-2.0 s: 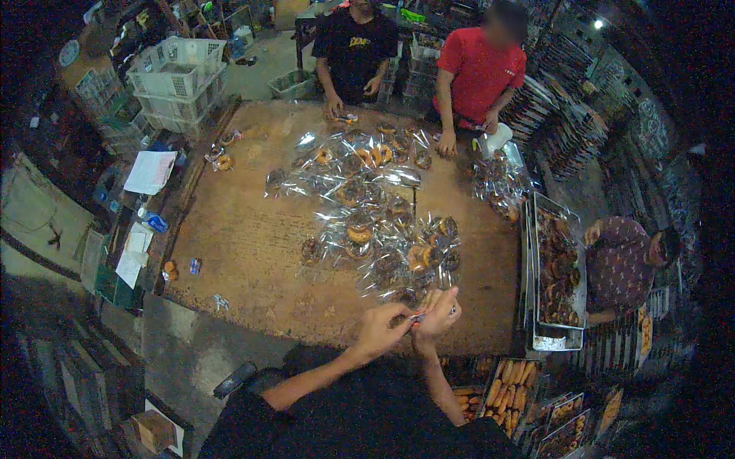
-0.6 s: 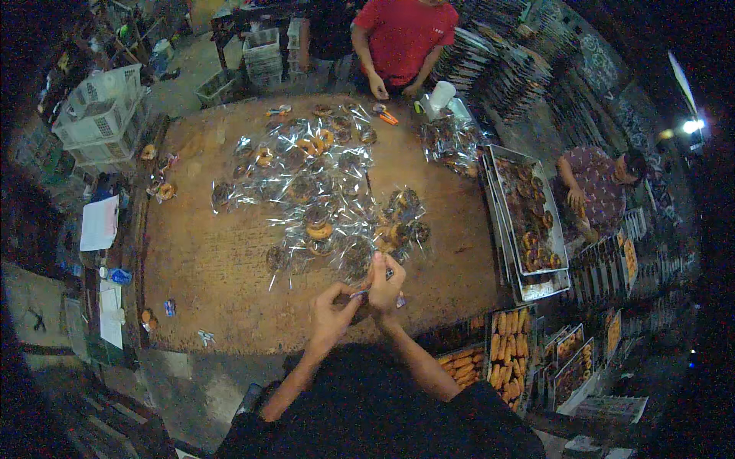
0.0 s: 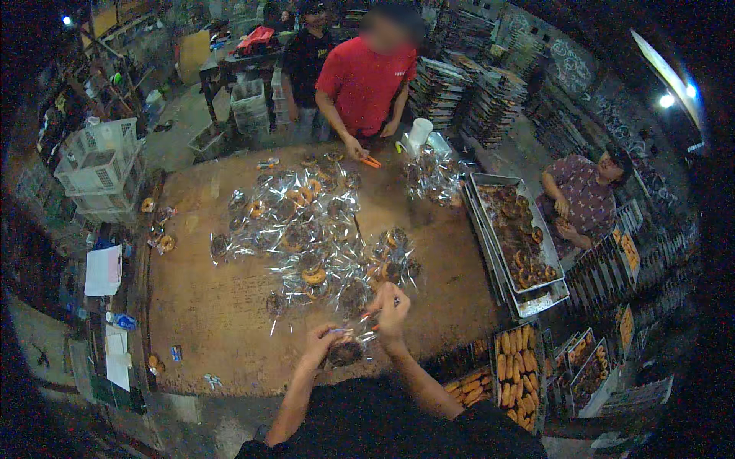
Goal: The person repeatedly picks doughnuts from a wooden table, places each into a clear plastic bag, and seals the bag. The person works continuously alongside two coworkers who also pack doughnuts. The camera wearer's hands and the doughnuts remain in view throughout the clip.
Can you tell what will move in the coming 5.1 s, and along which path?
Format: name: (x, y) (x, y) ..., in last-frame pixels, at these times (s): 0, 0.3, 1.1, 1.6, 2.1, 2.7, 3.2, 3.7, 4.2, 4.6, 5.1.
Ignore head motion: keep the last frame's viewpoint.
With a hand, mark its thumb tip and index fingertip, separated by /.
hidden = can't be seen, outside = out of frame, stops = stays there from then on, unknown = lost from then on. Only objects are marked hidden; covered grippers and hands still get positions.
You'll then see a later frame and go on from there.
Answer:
small stapler with orange tip: (377, 310) (405, 323) (369, 343) (374, 355) (307, 363) (275, 400) (240, 392) (226, 382) (286, 362) (332, 332) (349, 362)
bagged chocolate doughnut: (345, 352) (244, 293) (159, 268) stops
left hand: (340, 333)/(343, 329) (227, 299)/(227, 295) (376, 352)/(374, 344) (370, 360)/(366, 361) (312, 369)/(303, 365) (280, 399)/(277, 402) (241, 385)/(245, 395) (231, 378)/(230, 384) (289, 359)/(285, 357) (345, 340)/(345, 340) (350, 344)/(357, 356)
right hand: (388, 286)/(378, 304) (401, 309)/(397, 327) (380, 324)/(377, 334) (388, 332)/(389, 320) (378, 343)/(374, 343) (414, 363)/(416, 365) (403, 345)/(406, 348) (417, 365)/(420, 367) (375, 352)/(377, 349) (349, 343)/(348, 337) (376, 342)/(377, 334)

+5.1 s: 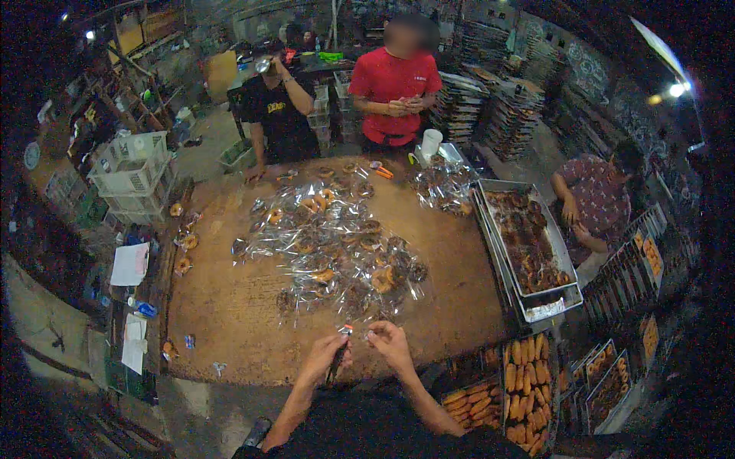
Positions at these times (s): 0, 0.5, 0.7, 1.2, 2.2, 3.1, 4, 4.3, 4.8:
small stapler with orange tip: (340, 351) (352, 358) (354, 363) (350, 358) (349, 342) (390, 354) (346, 334) (370, 318) (382, 314)
bagged chocolate doughnut: (285, 301) (285, 301) (285, 301) (285, 301) (285, 301) (289, 307) (335, 333) (343, 325) (351, 336)
left hand: (342, 334)/(349, 347) (355, 342)/(364, 354) (360, 349)/(369, 348) (356, 356)/(364, 333) (349, 346)/(349, 331) (294, 320)/(289, 321) (335, 334)/(344, 324) (343, 319)/(337, 309) (342, 316)/(349, 313)
right hand: (369, 335)/(371, 328) (375, 341)/(378, 333) (370, 350)/(371, 341) (362, 348)/(360, 339) (355, 334)/(352, 324) (391, 337)/(387, 339) (333, 339)/(336, 318) (353, 312)/(357, 309) (363, 310)/(367, 313)

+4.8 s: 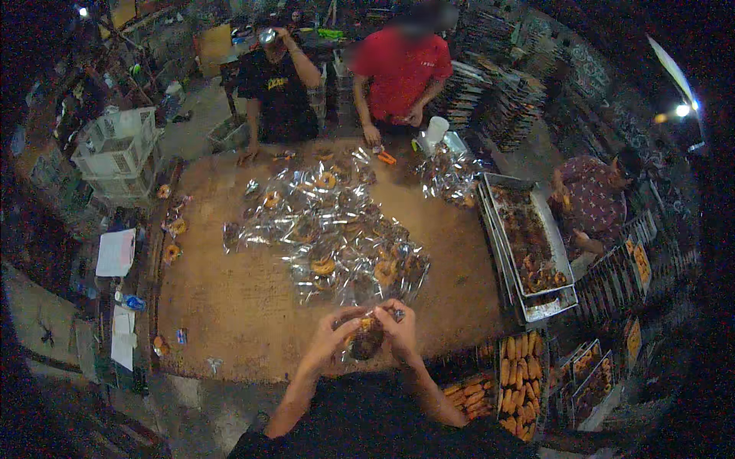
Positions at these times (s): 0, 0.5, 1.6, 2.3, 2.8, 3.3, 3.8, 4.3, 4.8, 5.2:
small stapler with orange tip: (395, 314) (372, 333) (364, 323) (378, 315) (368, 322) (403, 335) (414, 326) (383, 318) (377, 324) (395, 319)
bagged chocolate doughnut: (365, 340) (352, 330) (348, 325) (353, 327) (344, 337) (318, 333) (336, 328) (356, 333) (354, 336) (377, 332)
small purple label: hidden hidden hidden hidden hidden (393, 332) (401, 328) (356, 318) (357, 319) (381, 320)
left hand: (356, 319)/(362, 315) (347, 317)/(355, 311) (348, 321)/(348, 312) (357, 328)/(360, 315) (345, 324)/(344, 321) (319, 313)/(319, 312) (336, 312)/(334, 309) (355, 320)/(358, 311) (354, 321)/(354, 318) (383, 326)/(383, 319)
right hand: (375, 310)/(378, 313) (352, 331)/(360, 316) (349, 327)/(351, 322) (362, 311)/(365, 308) (354, 320)/(357, 317) (399, 329)/(403, 331) (408, 319)/(412, 320) (363, 315)/(364, 311) (362, 322)/(367, 315) (399, 303)/(394, 312)

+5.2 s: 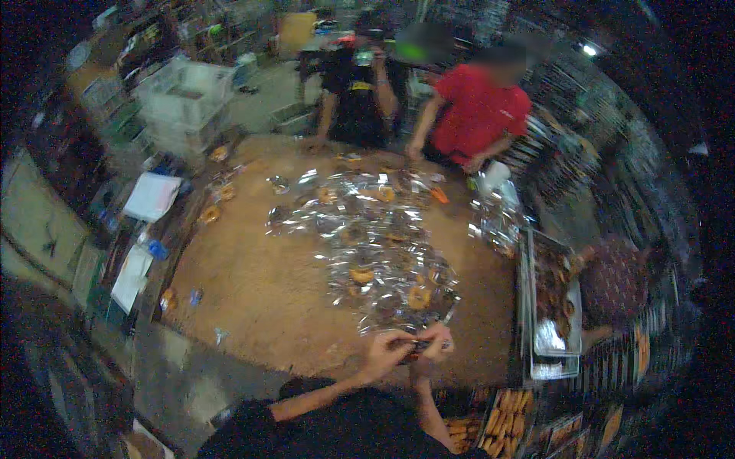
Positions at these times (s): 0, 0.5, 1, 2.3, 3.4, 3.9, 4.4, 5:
small stapler with orange tip: (427, 343) (420, 341) (425, 352) (412, 361) (426, 354) (400, 346) (387, 344) (410, 357)
bagged chocolate doughnut: (404, 351) (367, 348) (221, 232) stops
bagged chocolate doughnut: hidden hidden (337, 291) (339, 287) (392, 346) (375, 355) (370, 354) (387, 359)
small purple label: (413, 341) (374, 329) hidden hidden hidden hidden hidden hidden
left hand: (413, 346)/(414, 340) (367, 327)/(370, 326) (289, 287)/(288, 288) (346, 289)/(343, 285) (389, 335)/(393, 327) (382, 324)/(386, 320) (381, 341)/(377, 337) (398, 362)/(400, 350)
right hand: (436, 329)/(427, 336) (439, 319)/(427, 335) (419, 338)/(414, 349) (399, 354)/(403, 349) (414, 336)/(423, 332) (386, 341)/(387, 332) (375, 341)/(378, 336) (400, 347)/(404, 346)

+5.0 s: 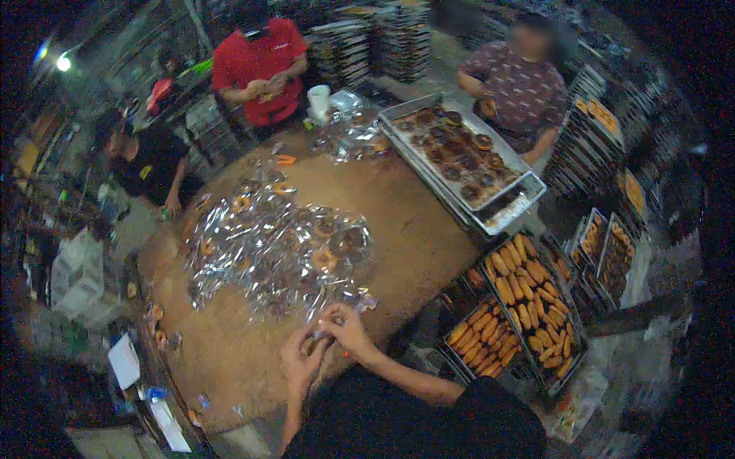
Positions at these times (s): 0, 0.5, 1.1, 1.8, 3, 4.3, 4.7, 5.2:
small stapler with orange tip: (338, 321) (320, 339) (318, 335) (314, 329) (333, 305) (315, 326) (323, 321) (335, 313)
bagged chocolate doughnut: (315, 341) (305, 361) (300, 365) (299, 350) (304, 341) hidden hidden hidden
bagged chocolate doughnut: hidden hidden hidden (271, 305) (271, 305) (299, 338) (300, 334) (324, 347)
small purple label: hidden hidden (373, 304) (293, 336) (301, 322) hidden hidden hidden
left hand: (320, 339)/(314, 328) (295, 350)/(296, 346) (285, 354)/(285, 352) (293, 341)/(292, 331) (294, 324)/(301, 321) (276, 327)/(281, 329) (290, 326)/(279, 315) (308, 335)/(314, 329)
right hand: (320, 321)/(324, 317) (310, 342)/(310, 338) (376, 305)/(383, 300) (295, 332)/(296, 328) (333, 268)/(335, 290) (306, 342)/(302, 311) (305, 332)/(310, 319) (318, 313)/(325, 308)

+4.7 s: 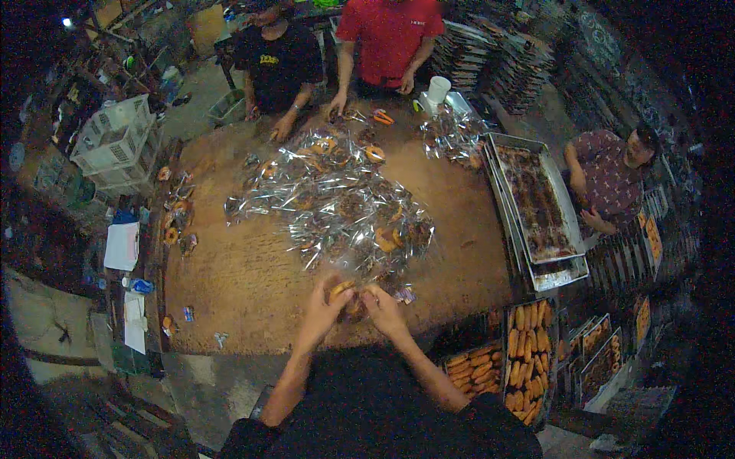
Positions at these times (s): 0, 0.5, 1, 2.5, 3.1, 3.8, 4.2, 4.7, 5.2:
small stapler with orange tip: (378, 298) (399, 297) (377, 307) (380, 306) hidden hidden hidden (367, 301) (376, 300)
bagged chocolate doughnut: (346, 301) (368, 323) (357, 324) (357, 320) (299, 334) (292, 330) (293, 331) (336, 317) (349, 311)
small purple label: hidden hidden hidden hidden hidden (406, 296) (407, 297) (340, 299) (352, 298)
left hand: (347, 290)/(338, 274) (363, 306)/(369, 302) (357, 301)/(363, 297) (366, 310)/(367, 307) (287, 324)/(285, 321) (280, 317)/(279, 314) (283, 319)/(282, 315) (331, 301)/(331, 292) (349, 301)/(351, 293)
right hand: (355, 301)/(362, 290) (383, 290)/(391, 287) (361, 312)/(361, 297) (369, 311)/(374, 302) (391, 299)/(392, 300) (410, 296)/(415, 293) (414, 297)/(421, 295) (350, 298)/(353, 290) (356, 300)/(359, 292)

